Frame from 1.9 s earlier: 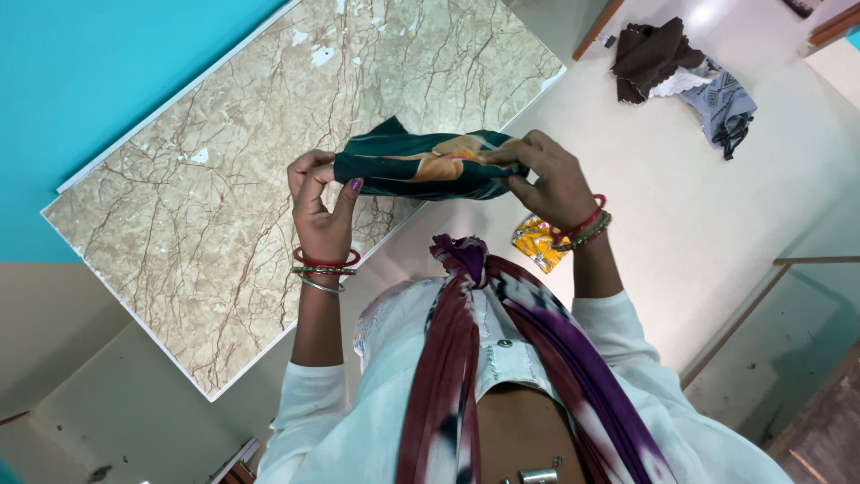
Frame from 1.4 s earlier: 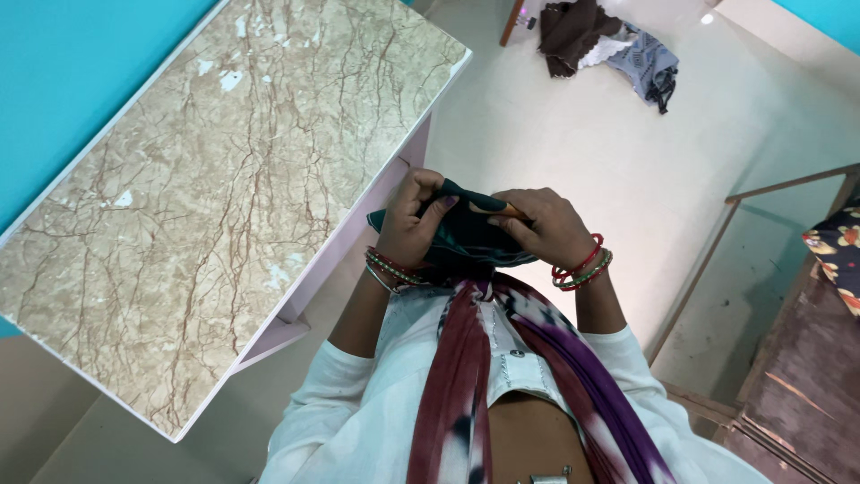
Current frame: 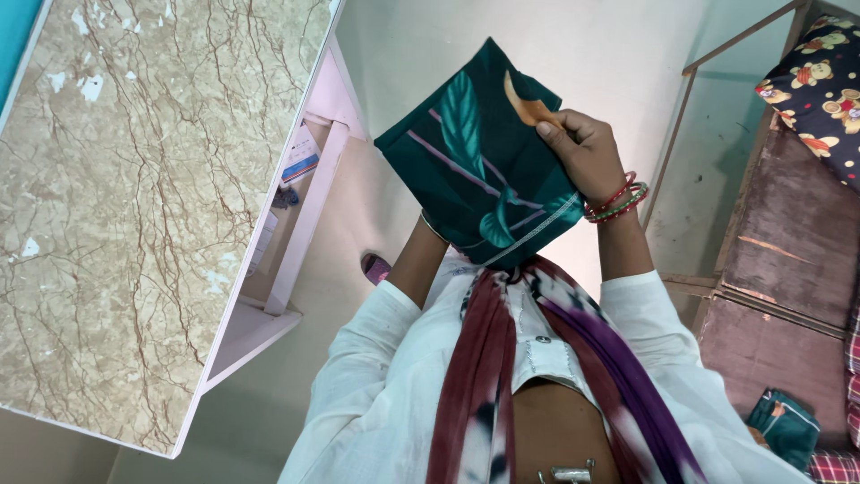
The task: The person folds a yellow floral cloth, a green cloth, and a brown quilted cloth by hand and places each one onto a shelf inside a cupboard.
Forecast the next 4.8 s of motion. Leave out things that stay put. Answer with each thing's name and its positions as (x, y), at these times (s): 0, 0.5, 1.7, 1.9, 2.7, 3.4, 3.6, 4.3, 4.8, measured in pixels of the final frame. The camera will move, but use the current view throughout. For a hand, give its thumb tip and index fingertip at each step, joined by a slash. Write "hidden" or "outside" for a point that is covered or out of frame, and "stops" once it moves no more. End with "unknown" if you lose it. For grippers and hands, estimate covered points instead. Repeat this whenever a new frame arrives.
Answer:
green floral cloth: (481, 159) (547, 174) (606, 317) (591, 419) outside outside outside outside outside
left hand: (446, 158)/(472, 148) (501, 166)/(527, 164) (593, 350)/(611, 345) (579, 388)/(589, 375) outside outside outside outside outside
right hand: (539, 124)/(534, 123) (615, 162)/(639, 122) (607, 364)/(656, 351) (621, 468)/(647, 440) outside outside outside outside outside

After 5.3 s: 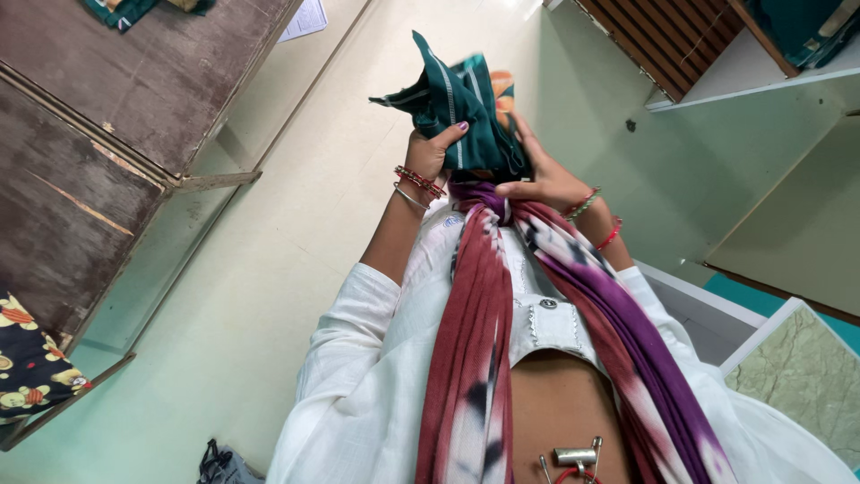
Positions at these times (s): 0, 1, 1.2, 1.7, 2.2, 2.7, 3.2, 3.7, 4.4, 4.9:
green floral cloth: (464, 118) (523, 120) (505, 99) (482, 102) (495, 99) (503, 86) (546, 81) (514, 131) (498, 124) (510, 140)
left hand: (467, 125)/(467, 111) (463, 138)/(465, 131) (473, 142)/(476, 137) (471, 133)/(475, 133) (488, 121)/(486, 113) (494, 106)/(506, 84) (520, 82)/(518, 70) (508, 120)/(505, 106) (490, 113)/(489, 109) (504, 132)/(498, 104)
right hand: (500, 177)/(524, 101) (584, 86)/(594, 84) (499, 149)/(503, 140) (485, 150)/(489, 141) (500, 145)/(502, 133) (515, 115)/(503, 63) (584, 67)/(604, 38) (539, 109)/(552, 84) (526, 116)/(523, 105) (526, 127)/(507, 93)

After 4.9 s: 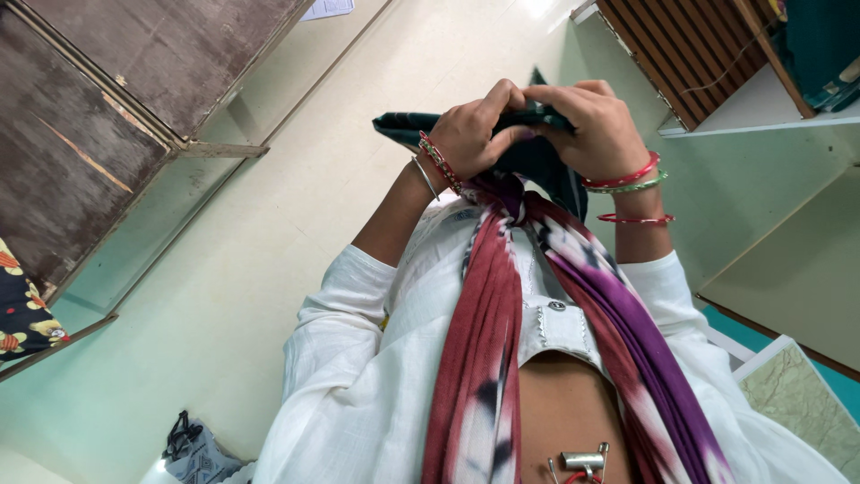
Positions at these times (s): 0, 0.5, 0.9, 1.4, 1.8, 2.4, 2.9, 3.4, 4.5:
green floral cloth: (524, 141) (572, 82) (490, 70) (499, 65) (534, 131) (575, 115) (586, 95) (580, 64) (703, 107)
left hand: (520, 133)/(516, 104) (492, 107)/(515, 87) (443, 39)/(451, 13) (478, 69)/(469, 16) (478, 90)/(539, 73) (500, 79)/(516, 33) (512, 145)/(527, 54) (566, 108)/(567, 104) (651, 119)/(654, 93)
right hand: (542, 129)/(528, 92) (662, 64)/(649, 61) (514, 130)/(519, 113) (503, 152)/(496, 112) (558, 137)/(562, 112) (602, 149)/(629, 60) (605, 122)/(606, 90) (566, 155)/(598, 89) (693, 163)/(706, 144)

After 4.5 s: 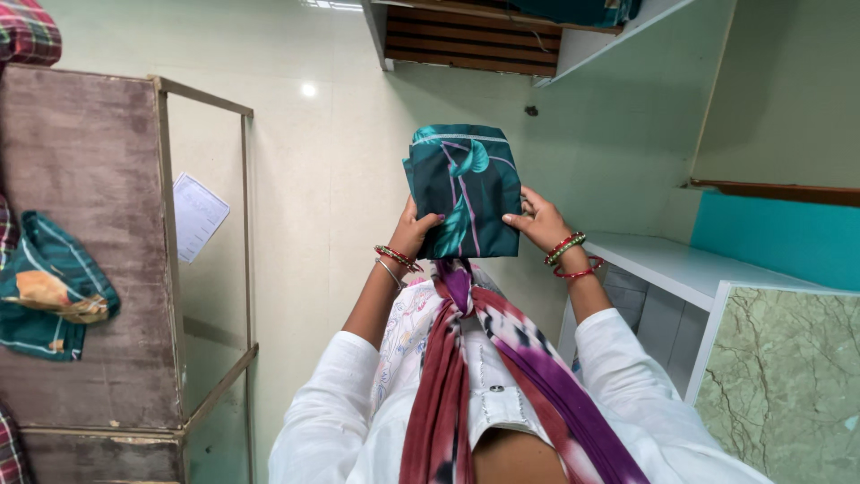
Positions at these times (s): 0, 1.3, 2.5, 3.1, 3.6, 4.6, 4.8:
green floral cloth: (464, 191) (515, 149) outside outside outside hidden hidden
left hand: (440, 217)/(433, 183) (474, 178)/(473, 145) (515, 69)/(517, 35) (434, 211)/(445, 194) (492, 259)/(501, 257) (433, 483)/outside (433, 459)/(435, 462)
right hand: (506, 216)/(509, 185) (533, 185)/(548, 167) (554, 84)/(576, 43) (489, 241)/(498, 227) (465, 313)/(476, 307) (423, 467)/(428, 469) (421, 441)/(425, 443)

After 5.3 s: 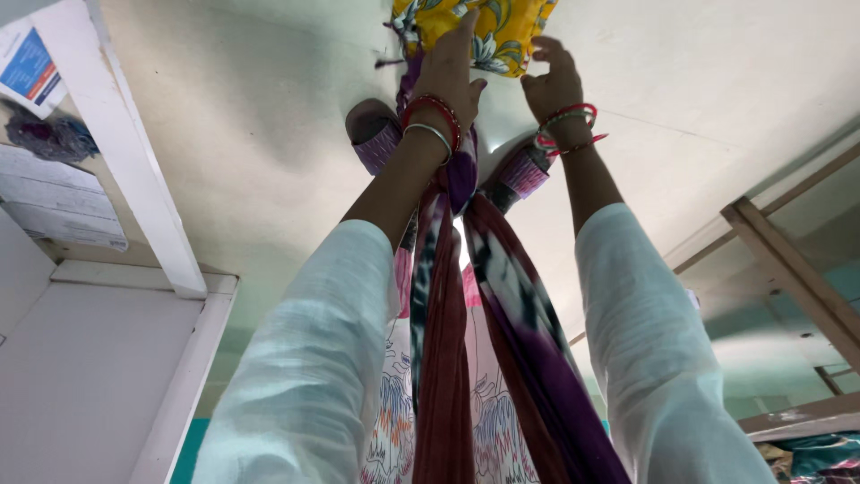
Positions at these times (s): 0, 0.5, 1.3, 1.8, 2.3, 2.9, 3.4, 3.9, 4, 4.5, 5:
yellow floral cloth: (484, 27) (451, 50) outside hidden hidden hidden hidden hidden hidden hidden hidden
left hand: (483, 83)/(472, 11) (476, 112)/(468, 48) outside unknown
right hand: (521, 77)/(535, 40) (512, 44)/(516, 40) outside unknown

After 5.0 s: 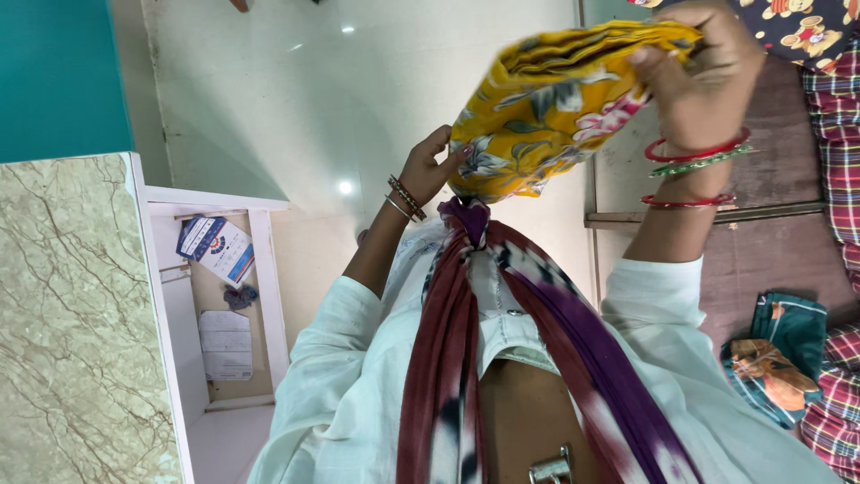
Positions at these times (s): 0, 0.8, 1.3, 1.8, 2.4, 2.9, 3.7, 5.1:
yellow floral cloth: (558, 108) (506, 132) (493, 76) (434, 166) (449, 125) (460, 148) (579, 262) outside
left hand: (468, 148)/(468, 138) (444, 171)/(451, 162) (417, 154)/(437, 156) (382, 119)/(438, 98) (376, 124)/(427, 102) (403, 132)/(464, 121) (574, 204)/(595, 247) outside
right hand: (643, 45)/(659, 34) (540, 106)/(551, 92) (560, 87)/(541, 79) (492, 260)/(470, 254) (430, 158)/(414, 107) (468, 120)/(471, 74) (565, 336)/(606, 317) outside

